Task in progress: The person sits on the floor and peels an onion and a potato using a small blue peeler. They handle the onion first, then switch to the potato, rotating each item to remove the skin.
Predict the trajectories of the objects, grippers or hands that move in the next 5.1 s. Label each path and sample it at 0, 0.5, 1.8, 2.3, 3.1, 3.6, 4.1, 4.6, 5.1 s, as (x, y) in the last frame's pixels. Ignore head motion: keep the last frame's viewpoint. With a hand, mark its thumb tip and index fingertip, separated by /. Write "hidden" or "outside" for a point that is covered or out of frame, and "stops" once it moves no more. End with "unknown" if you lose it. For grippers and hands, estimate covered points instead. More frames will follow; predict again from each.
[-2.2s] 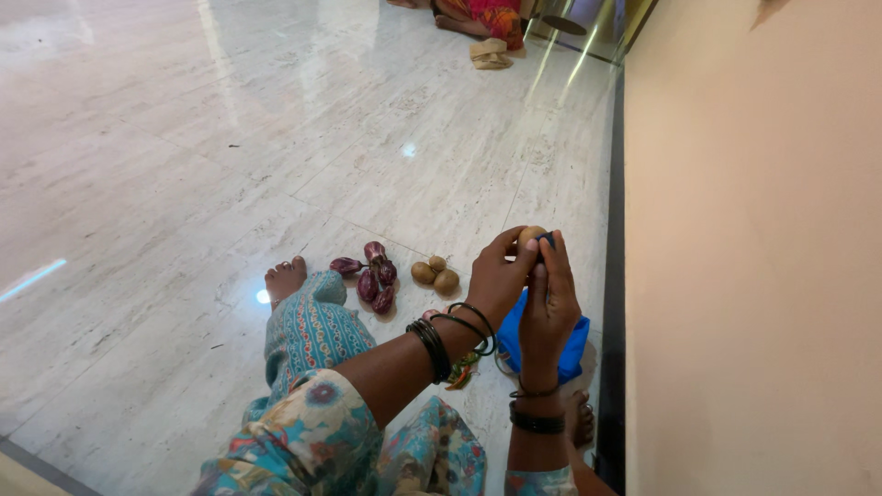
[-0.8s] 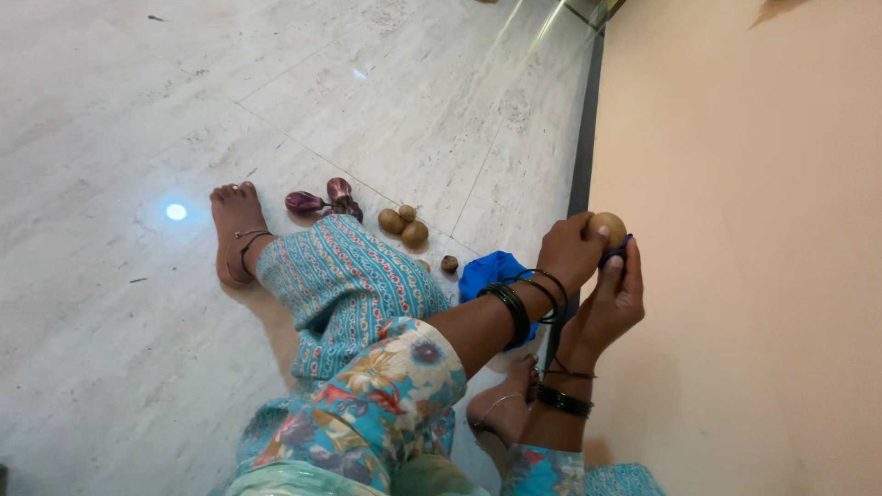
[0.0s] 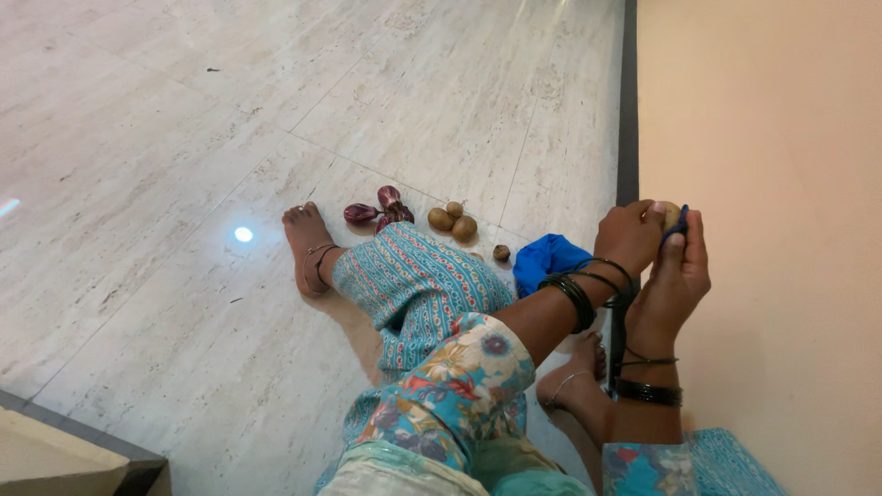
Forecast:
light brown potato: (666, 218) (650, 210) (610, 190) (622, 206) (619, 200) (620, 207) (611, 190) (628, 198) (630, 203)
small dark blue cloth-like peeler: (678, 226) (676, 207) (633, 191) (635, 196) (640, 201) (640, 198) (632, 195) (648, 195) (650, 198)
left hand: (667, 202)/(660, 210) (680, 204)/(650, 204) (620, 190)/(594, 179) (631, 204)/(610, 190) (626, 198)/(606, 184) (630, 210)/(615, 190) (617, 194)/(600, 172) (635, 201)/(619, 180) (640, 201)/(619, 185)
right hand: (682, 234)/(691, 209) (684, 226)/(678, 201) (638, 207)/(631, 182) (650, 208)/(631, 189) (653, 208)/(629, 191) (651, 212)/(640, 190) (635, 211)/(629, 189) (652, 213)/(646, 190) (658, 213)/(648, 190)

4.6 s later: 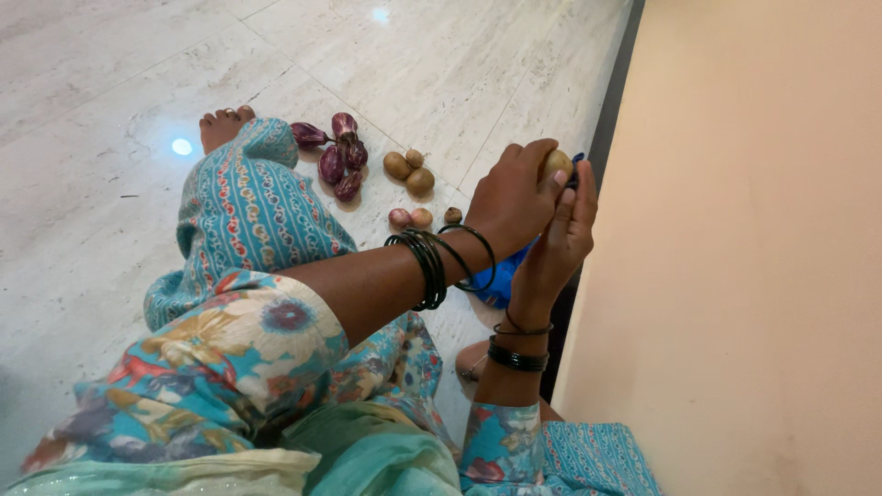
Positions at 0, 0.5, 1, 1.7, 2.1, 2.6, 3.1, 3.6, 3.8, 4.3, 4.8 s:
light brown potato: (557, 168) (558, 176) (563, 174) (552, 171) (553, 154) (562, 192) (551, 161) (550, 157) (552, 164) (549, 159) (551, 177)
left hand: (561, 173)/(553, 145) (567, 175)/(553, 153) (586, 177)/(565, 162) (575, 167)/(551, 156) (581, 157)/(548, 142) (584, 199)/(565, 171) (576, 165)/(550, 148) (567, 169)/(551, 134) (567, 171)/(553, 142) (562, 164)/(547, 136) (562, 186)/(553, 153)
right hand: (573, 191)/(578, 163) (582, 192)/(580, 164) (591, 198)/(594, 169) (567, 195)/(584, 162) (581, 204)/(578, 162) (597, 199)/(586, 172) (569, 195)/(579, 167) (565, 192)/(569, 166) (566, 193)/(574, 170) (562, 192)/(568, 163) (571, 193)/(580, 179)

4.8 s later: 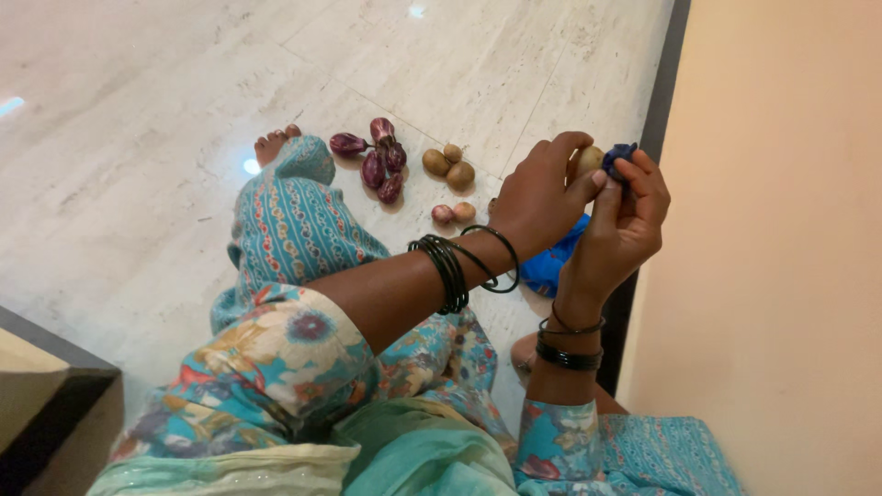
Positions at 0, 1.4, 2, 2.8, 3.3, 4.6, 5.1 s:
light brown potato: (587, 164) (602, 160) (610, 173) (602, 143) (615, 190) (613, 191) (608, 178)
small dark blue cloth-like peeler: (619, 161) (634, 175) (644, 186) (619, 173) (655, 181) (654, 188) (644, 179)
left hand: (600, 172)/(587, 139) (612, 164)/(595, 142) (621, 166)/(606, 145) (608, 144)/(599, 122) (626, 186)/(614, 163) (623, 187)/(612, 164) (618, 177)/(607, 157)
right hand: (611, 178)/(619, 163) (630, 201)/(651, 172) (635, 208)/(652, 180) (614, 213)/(622, 180) (648, 202)/(664, 171) (643, 204)/(659, 182) (634, 200)/(646, 183)

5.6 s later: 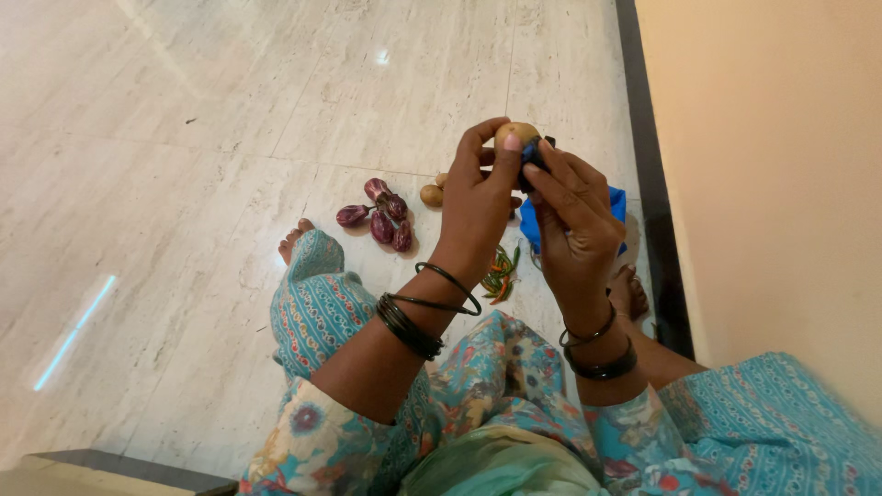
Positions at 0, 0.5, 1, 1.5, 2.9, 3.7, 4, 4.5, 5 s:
light brown potato: (515, 142) (533, 157) (522, 153) (503, 135) (534, 144) (526, 146) (517, 139) stops
small dark blue cloth-like peeler: (533, 156) (554, 142) (543, 150) (532, 152) (560, 145) (547, 139) (530, 139) (541, 139) (544, 149)
left hand: (512, 137)/(511, 126) (536, 155)/(519, 132) (529, 149)/(526, 129) (505, 132)/(487, 115) (534, 150)/(515, 122) (530, 151)/(511, 124) (522, 150)/(513, 128) (525, 150)/(505, 124) (518, 142)/(506, 117)
right hand: (536, 188)/(533, 165) (565, 174)/(559, 140) (550, 182)/(544, 157) (539, 182)/(539, 147) (568, 171)/(560, 137) (555, 173)/(553, 131) (541, 182)/(535, 143) (547, 173)/(542, 130) (545, 174)/(546, 143)

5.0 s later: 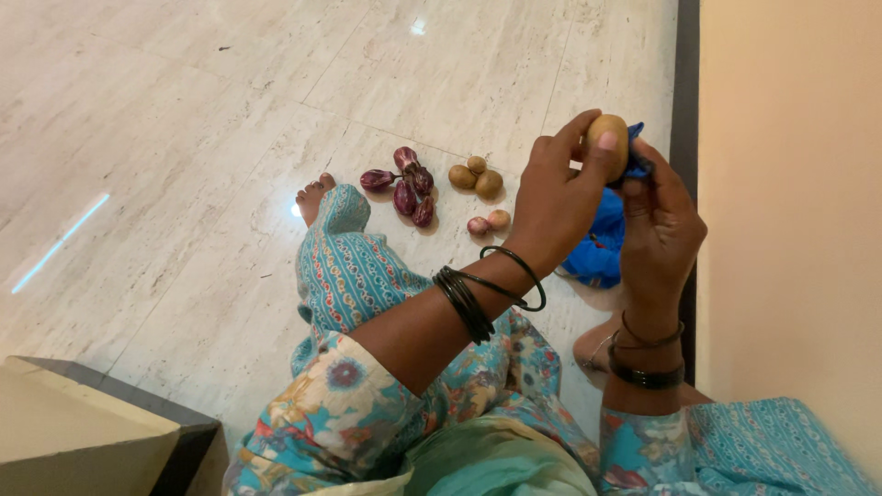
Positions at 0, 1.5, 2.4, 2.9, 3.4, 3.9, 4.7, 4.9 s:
left hand: (611, 140)/(597, 113) (613, 149)/(598, 111) (618, 153)/(600, 112) (610, 148)/(589, 102) (631, 157)/(607, 123) (606, 133)/(578, 105) (613, 140)/(591, 113) (619, 141)/(597, 107)
right hand: (631, 177)/(637, 146) (627, 189)/(629, 161) (641, 182)/(647, 162) (638, 171)/(637, 144) (652, 167)/(642, 142) (616, 171)/(624, 151) stops

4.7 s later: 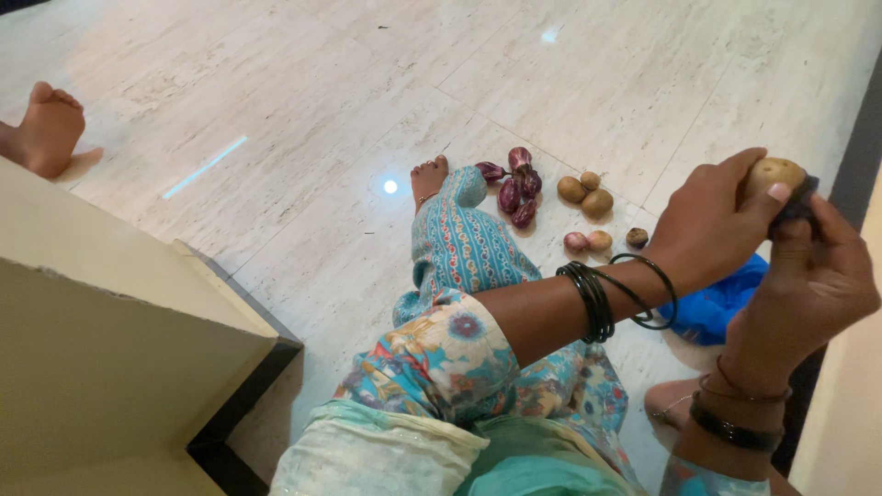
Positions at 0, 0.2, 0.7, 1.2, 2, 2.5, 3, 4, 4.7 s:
light brown potato: (774, 185) (779, 185) (796, 199) (771, 171) (729, 129) (727, 138) (679, 109) (766, 161) (754, 159)
small dark blue cloth-like peeler: (799, 200) (804, 200) (809, 229) (792, 208) (764, 154) (772, 119) (735, 105) (795, 145) (783, 148)
left hand: (785, 187)/(763, 155) (792, 190)/(774, 150) (813, 209)/(798, 170) (786, 167)/(760, 138) (739, 132)/(717, 102) (734, 131)/(710, 99) (688, 118)/(665, 91) (784, 163)/(774, 141) (763, 143)/(762, 138)
right hand: (793, 213)/(809, 194) (793, 213)/(809, 198) (820, 219)/(820, 190) (795, 218)/(816, 179) (766, 166)/(783, 130) (785, 134)/(781, 101) (729, 133)/(734, 106) (808, 180)/(811, 145) (781, 181)/(789, 149)

